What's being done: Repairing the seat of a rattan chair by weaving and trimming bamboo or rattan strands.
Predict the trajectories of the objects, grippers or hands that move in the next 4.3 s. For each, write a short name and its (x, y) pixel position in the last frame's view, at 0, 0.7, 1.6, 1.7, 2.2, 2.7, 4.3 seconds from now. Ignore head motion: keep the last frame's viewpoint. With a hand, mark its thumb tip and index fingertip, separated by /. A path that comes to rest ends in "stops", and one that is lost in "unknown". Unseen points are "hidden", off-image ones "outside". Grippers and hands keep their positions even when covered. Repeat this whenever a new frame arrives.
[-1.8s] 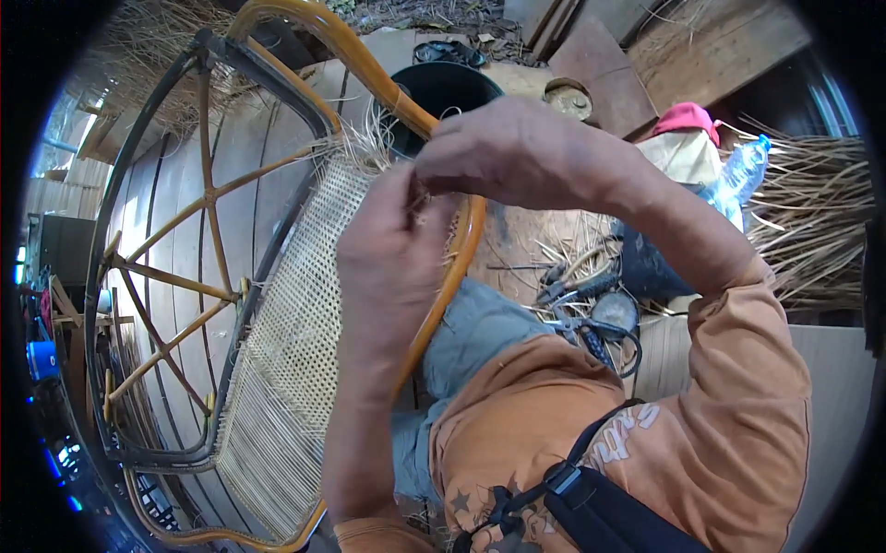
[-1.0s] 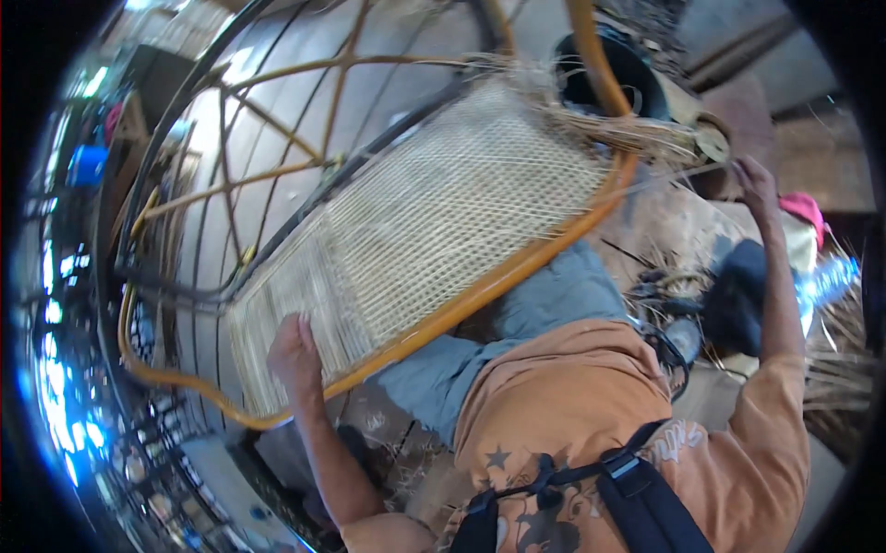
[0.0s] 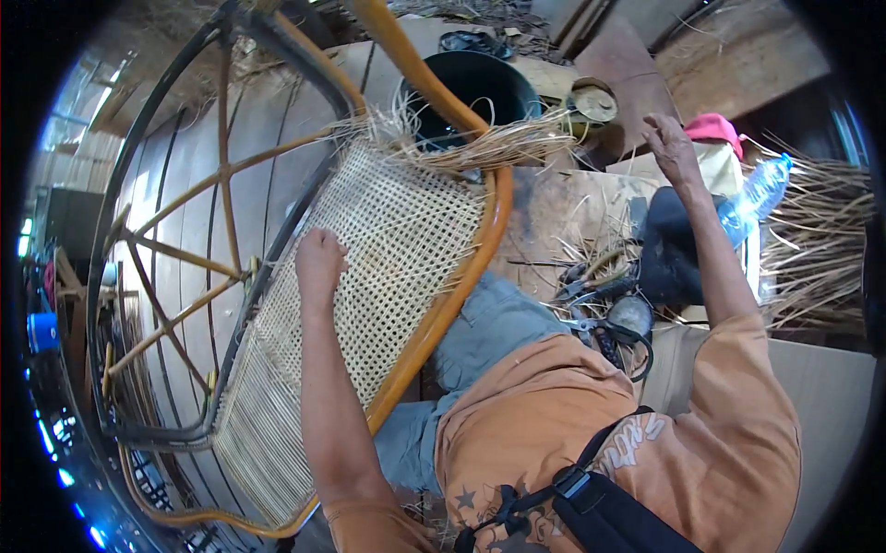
single rattan strand: (401, 253) (480, 288) (459, 315) (459, 316) (455, 319) (461, 347) (475, 382)
left hand: (335, 235)/(339, 242) (374, 415)/(376, 415) (302, 464)/(304, 475) (302, 463)/(305, 475) (297, 465)/(300, 479) (329, 479)/(330, 488) (457, 439)/(463, 435)
right hand: (646, 131)/(645, 123) (550, 179)/(545, 184) (594, 160)/(588, 165) (594, 160)/(587, 164) (593, 159)/(585, 161) (604, 155)/(601, 154) (492, 300)/(490, 306)

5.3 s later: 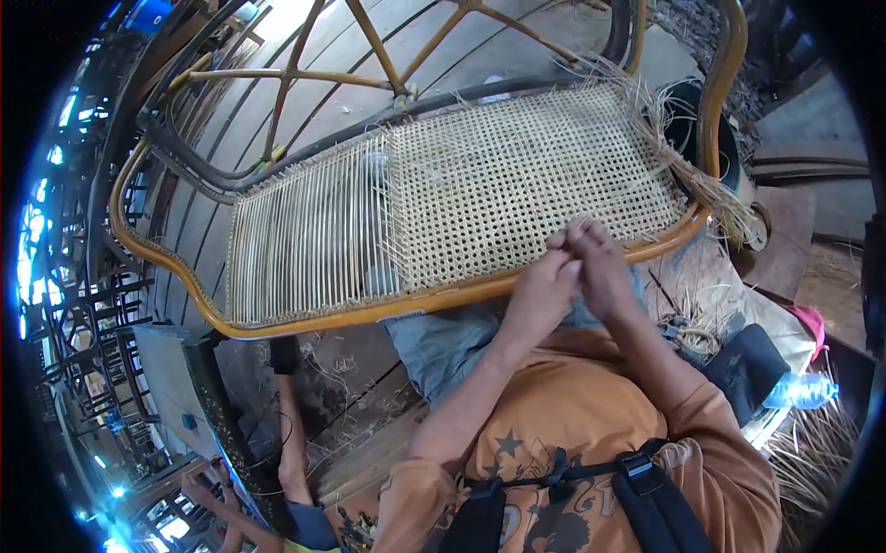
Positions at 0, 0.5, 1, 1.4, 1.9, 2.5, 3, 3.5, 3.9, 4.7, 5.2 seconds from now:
rattan chair with woven panel: (440, 191) (440, 191) (438, 188) (440, 193) (436, 180) (463, 163) stops
single rattan strand: (565, 254) (554, 249) hidden hidden hidden (652, 253) (617, 264) (653, 282) (691, 284) (665, 253) (660, 242)
round dark metal lid: (680, 389) (680, 389) (680, 389) (680, 389) (680, 389) (680, 389) (680, 389) (710, 363) (685, 291) (600, 286) (589, 285)
left hand: (575, 267)/(578, 273) (474, 360)/(472, 359) (366, 296)/(364, 295) (336, 286)/(342, 286) (320, 262)/(322, 265) (597, 294)/(589, 289) (588, 295)/(590, 300) (621, 285)/(615, 289) (660, 290)/(653, 299) (622, 289)/(609, 301) (616, 292)/(606, 299)
right hand: (576, 229)/(567, 231) (612, 146)/(608, 154) (741, 91)/(746, 87) (717, 120)/(718, 120) (714, 145)/(722, 140) (720, 204)/(711, 199) (787, 206)/(786, 217) (711, 357)/(715, 350) (695, 296)/(698, 281) (692, 368)/(693, 362) (704, 349)/(710, 342)

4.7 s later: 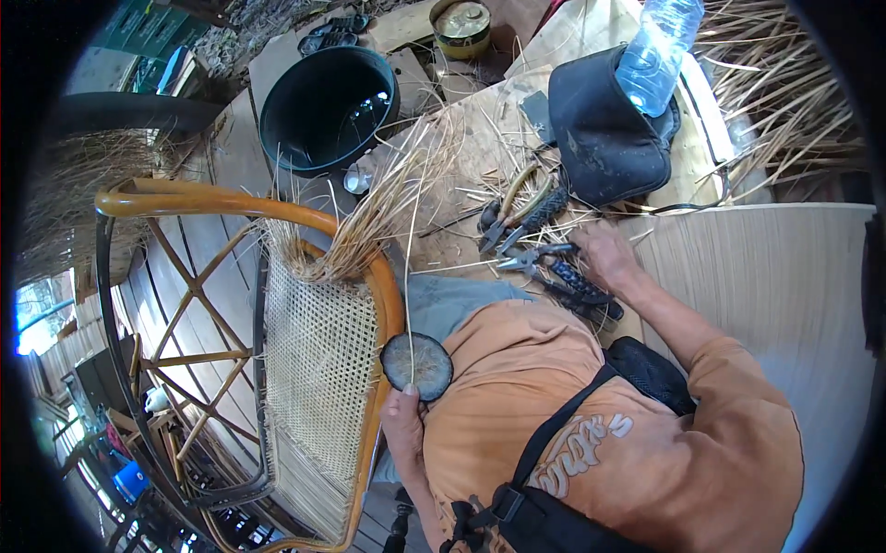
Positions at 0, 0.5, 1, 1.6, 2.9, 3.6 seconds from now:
single rattan strand: (407, 283) (398, 276) (402, 277) (407, 286) (416, 316) (387, 309)
round dark metal lid: (417, 366) (417, 367) (421, 364) (425, 362) (425, 405) (412, 395)
yellow-handled pliers: (516, 205) (516, 205) (514, 195) (510, 187) stops
black-handled snips: (536, 259) (530, 244) (518, 251) (498, 237) (460, 281) (460, 281)
small dark-handled knife: (539, 216) (539, 216) (556, 200) (539, 205) (488, 258) (488, 258)
left hand: (407, 381)/(419, 389) (412, 381)/(416, 391) (419, 380)/(419, 396) (421, 379)/(428, 381) (415, 425)/(424, 424) (410, 413)/(417, 414)
right hand: (585, 248)/(578, 243) (556, 248)/(550, 236) (521, 241)/(508, 218) (518, 257)/(505, 219) (554, 317)/(550, 307) (529, 288)/(528, 283)

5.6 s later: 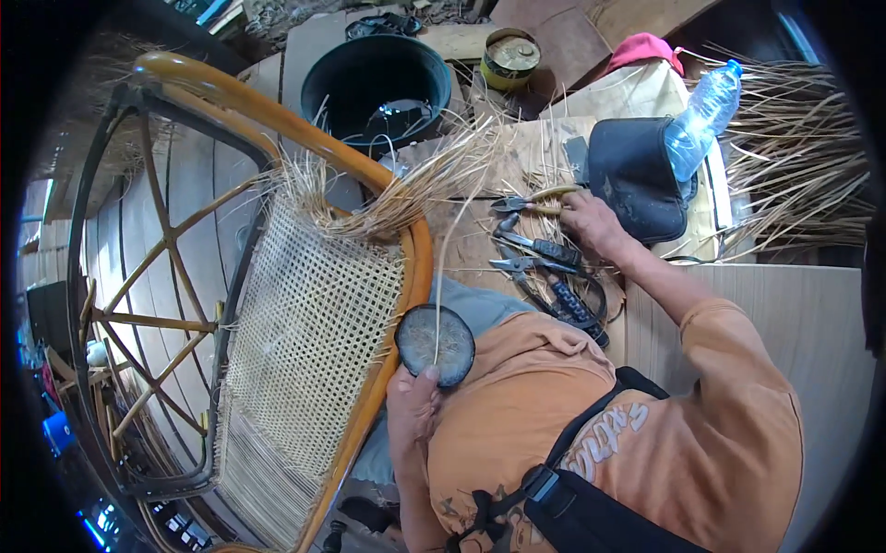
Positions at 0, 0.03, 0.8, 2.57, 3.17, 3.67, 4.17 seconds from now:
single rattan strand: (442, 256) (440, 253) (421, 252) hidden (377, 243) hidden hidden
round dark metal lid: (435, 346) (431, 344) (419, 306) (555, 166) (527, 253) hidden hidden
left hand: (432, 365)/(434, 358) (429, 364)/(431, 358) (421, 332)/(425, 329) (242, 523)/(228, 521) (290, 338)/(291, 340) (306, 377)/(293, 390) (404, 363)/(366, 353)
right hand: (571, 226)/(561, 222) (571, 225)/(560, 220) (469, 286)/(471, 273) (555, 152)/(550, 139) (538, 235)/(537, 216) (475, 233)/(450, 232) (486, 163)/(497, 154)

